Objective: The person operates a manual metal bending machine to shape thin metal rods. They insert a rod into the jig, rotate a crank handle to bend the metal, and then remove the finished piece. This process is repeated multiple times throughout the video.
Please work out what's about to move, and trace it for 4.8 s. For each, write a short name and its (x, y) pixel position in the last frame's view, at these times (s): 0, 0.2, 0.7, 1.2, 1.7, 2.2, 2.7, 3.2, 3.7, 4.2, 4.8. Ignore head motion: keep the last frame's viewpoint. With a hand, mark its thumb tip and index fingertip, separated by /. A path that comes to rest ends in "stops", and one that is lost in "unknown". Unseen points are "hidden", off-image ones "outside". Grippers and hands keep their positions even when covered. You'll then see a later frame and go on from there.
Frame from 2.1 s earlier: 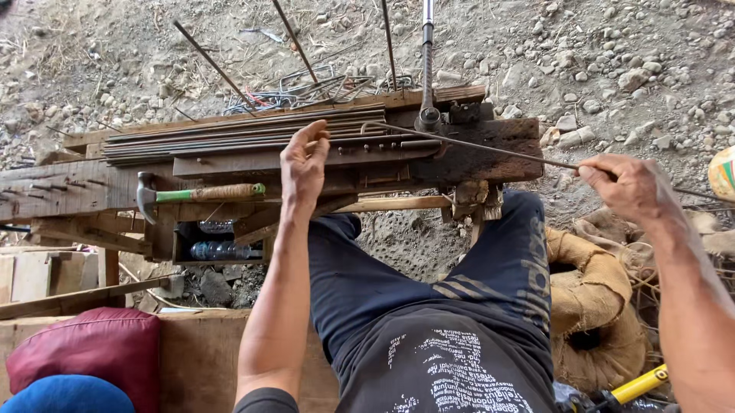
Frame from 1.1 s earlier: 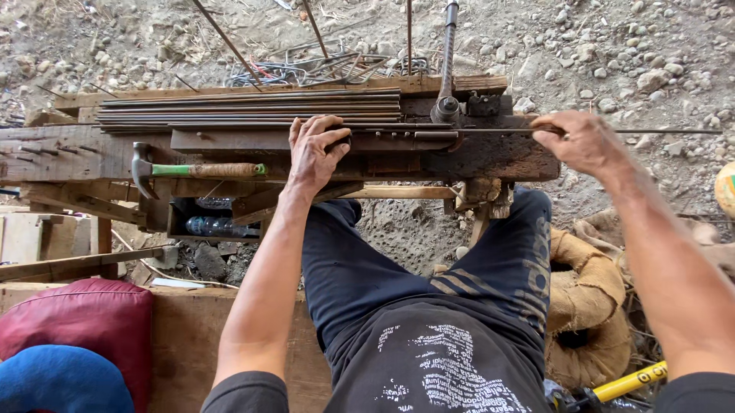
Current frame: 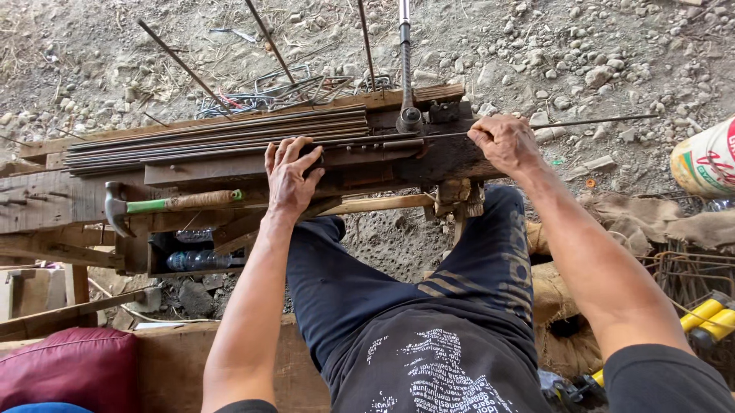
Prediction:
thin steel rod: (462, 133) (457, 134) (464, 132) (479, 133) (480, 131) (486, 143) (458, 203) (455, 233) (423, 252) (426, 254) (437, 249)
long metal bender handle: (405, 29) (405, 29) (405, 75) (478, 60) (522, 72) (535, 79) (576, 148) (569, 157) (570, 205) (571, 197) (568, 172)
left hand: (323, 174)/(322, 150) (324, 174)/(322, 150) (324, 173)/(321, 152) (322, 170)/(320, 151) (320, 171)/(318, 151) (320, 170)/(319, 150) (319, 174)/(318, 150) (487, 322)/(496, 321) (425, 333)/(428, 336) (424, 355)/(428, 364) (467, 351)/(462, 359)
right hand: (470, 134)/(473, 137) (467, 122)/(470, 128) (426, 72)/(412, 62) (502, 57)/(497, 59) (535, 83)/(542, 80) (533, 95)/(551, 83) (577, 146)/(593, 154) (553, 164)/(589, 168) (551, 213)/(582, 231) (554, 210)/(585, 222) (553, 187)/(587, 198)

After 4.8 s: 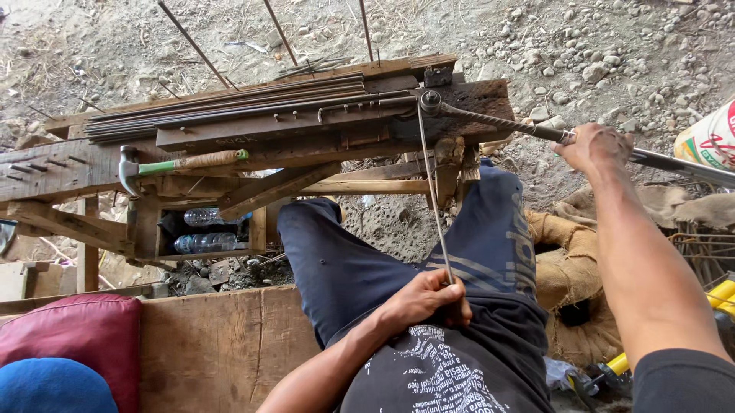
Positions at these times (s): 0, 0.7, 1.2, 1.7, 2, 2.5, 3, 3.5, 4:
thin steel rod: (432, 189) (438, 117) (417, 68) (391, 105) (387, 99) (436, 71) (433, 21) outside (450, 27)
long metal bender handle: (563, 137) (554, 101) (524, 19) outside stops
left hand: (463, 286)/(459, 295) (452, 154)/(469, 149) (464, 185)/(472, 214) (321, 92)/(320, 69) (351, 36)/(364, 29) (371, 54)/(376, 46) (369, 37)/(382, 50) (365, 2)/(379, 21) (379, 87)/(392, 92)
right hand: (546, 145)/(581, 155) (541, 110)/(536, 81) (399, 88)/(368, 52) (443, 182)/(420, 169) (439, 197)/(417, 189) (515, 103)/(507, 116) (501, 14)/(527, 29) outside/(543, 3) (524, 36)/(543, 49)

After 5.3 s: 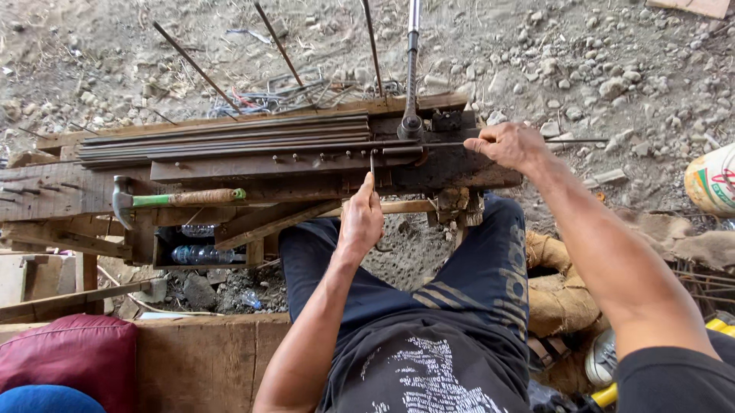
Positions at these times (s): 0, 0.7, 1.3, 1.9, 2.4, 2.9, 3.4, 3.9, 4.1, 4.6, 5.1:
thin steel rod: (442, 143) (440, 149) (437, 153) (435, 150) (440, 167) (432, 180) (427, 182) (427, 182) (428, 177) (423, 141) (423, 139)
long metal bender handle: (413, 40) (413, 40) (520, 73) (538, 88) (572, 143) (581, 192) (574, 222) (582, 196) (585, 184) (410, 43) (410, 43)
left hand: (377, 199)/(377, 177) (373, 203)/(368, 179) (375, 208)/(368, 182) (379, 237)/(369, 196) (377, 241)/(377, 193) (376, 241)/(373, 198) (376, 241)/(373, 198) (381, 233)/(368, 196) (369, 214)/(370, 187) (367, 81)/(359, 104) (367, 51)/(367, 71)
right hand: (461, 146)/(485, 161) (440, 99)/(403, 90) (515, 86)/(514, 87) (533, 97)/(535, 91) (546, 144)/(569, 146) (558, 202)/(573, 206) (554, 228)/(569, 236) (562, 204)/(574, 203) (530, 202)/(539, 170) (422, 32)/(448, 68) (431, 45)/(439, 69)

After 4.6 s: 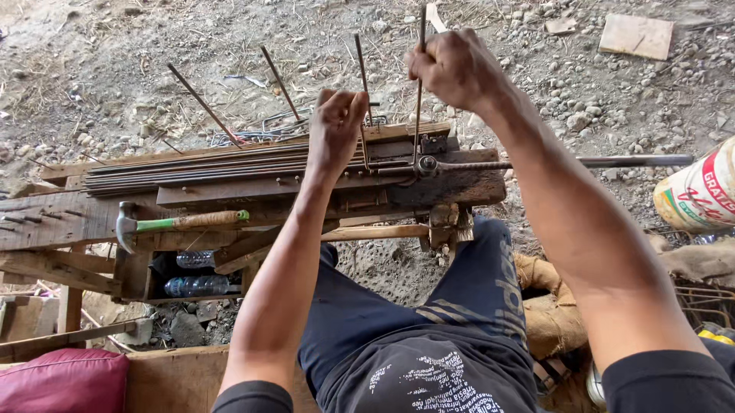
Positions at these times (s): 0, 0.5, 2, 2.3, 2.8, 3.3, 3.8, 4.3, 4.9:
thin steel rod: (415, 151) (414, 151) (366, 159) (357, 177) (361, 173) (361, 175) (364, 178) (364, 176) (361, 171)
long metal bender handle: (563, 163) (563, 163) (563, 163) (563, 163) (563, 163) (563, 163) (420, 68) (507, 104) (525, 119)
left hand: (364, 101)/(357, 122) (363, 79)/(362, 96) (314, 198)/(329, 195) (315, 207)/(325, 205) (322, 201)/(318, 181) (322, 205)/(317, 182) (323, 207)/(316, 184) (322, 206)/(315, 184) (419, 214)/(415, 216)
right hand: (410, 61)/(432, 89) (417, 71)/(425, 91) (504, 154)/(489, 157) (473, 157)/(461, 162) (460, 157)/(449, 168) (441, 113)/(433, 111) (420, 112)/(409, 114) (508, 113)/(516, 115) (527, 128)/(536, 132)

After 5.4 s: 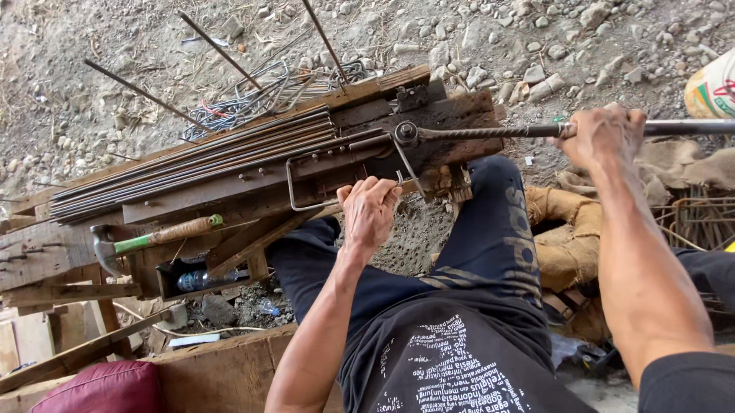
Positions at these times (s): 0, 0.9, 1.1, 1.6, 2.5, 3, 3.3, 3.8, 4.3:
thin steel rod: (333, 150) (334, 151) (335, 151) (335, 153) (407, 232) (387, 178) (389, 178) (397, 176) (400, 179)
long metal bender handle: (565, 130) (567, 167) (566, 155) (565, 138) (567, 133) (567, 133) (564, 128) (533, 65) (492, 33)
left hand: (400, 189)/(397, 191) (398, 193)/(401, 190) (400, 194)/(402, 187) (322, 211)/(312, 199) (361, 244)/(378, 235) (411, 247)/(391, 207) (414, 243)/(390, 201) (421, 242)/(399, 200) (423, 241)/(403, 203)
right hand: (552, 144)/(578, 147) (554, 179)/(576, 180) (547, 170)/(577, 169) (552, 153)/(575, 148) (552, 138)/(576, 141) (552, 134)/(575, 141) (552, 129)/(574, 136) (542, 41)/(549, 44) (496, 39)/(503, 38)

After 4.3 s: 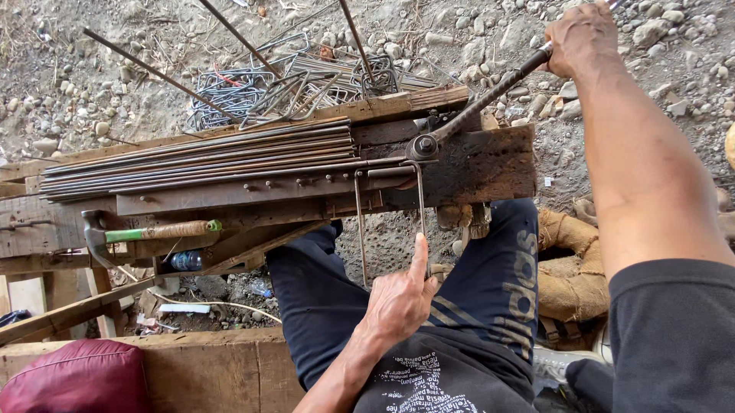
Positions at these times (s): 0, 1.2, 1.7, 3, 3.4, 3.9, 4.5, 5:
thin steel rod: (420, 209) (421, 216) (423, 225) (422, 224) (422, 224) (425, 222) (376, 246) (198, 78)
long metal bender handle: (549, 50) (600, 122) (597, 218) (594, 228) (582, 263) (582, 273) (604, 201) (597, 210)
left hand: (435, 282)/(420, 236) (426, 287)/(421, 233) (427, 290)/(417, 230) (429, 288)/(419, 229) (429, 291)/(420, 232) (435, 290)/(419, 232) (394, 219)/(400, 214) (149, 157)/(150, 151)
right hand: (551, 57)/(559, 57) (595, 105)/(606, 126) (573, 229)/(609, 237) (573, 239)/(605, 244) (563, 270)/(593, 284) (563, 273)/(591, 287) (591, 210)/(615, 222) (588, 218)/(610, 211)

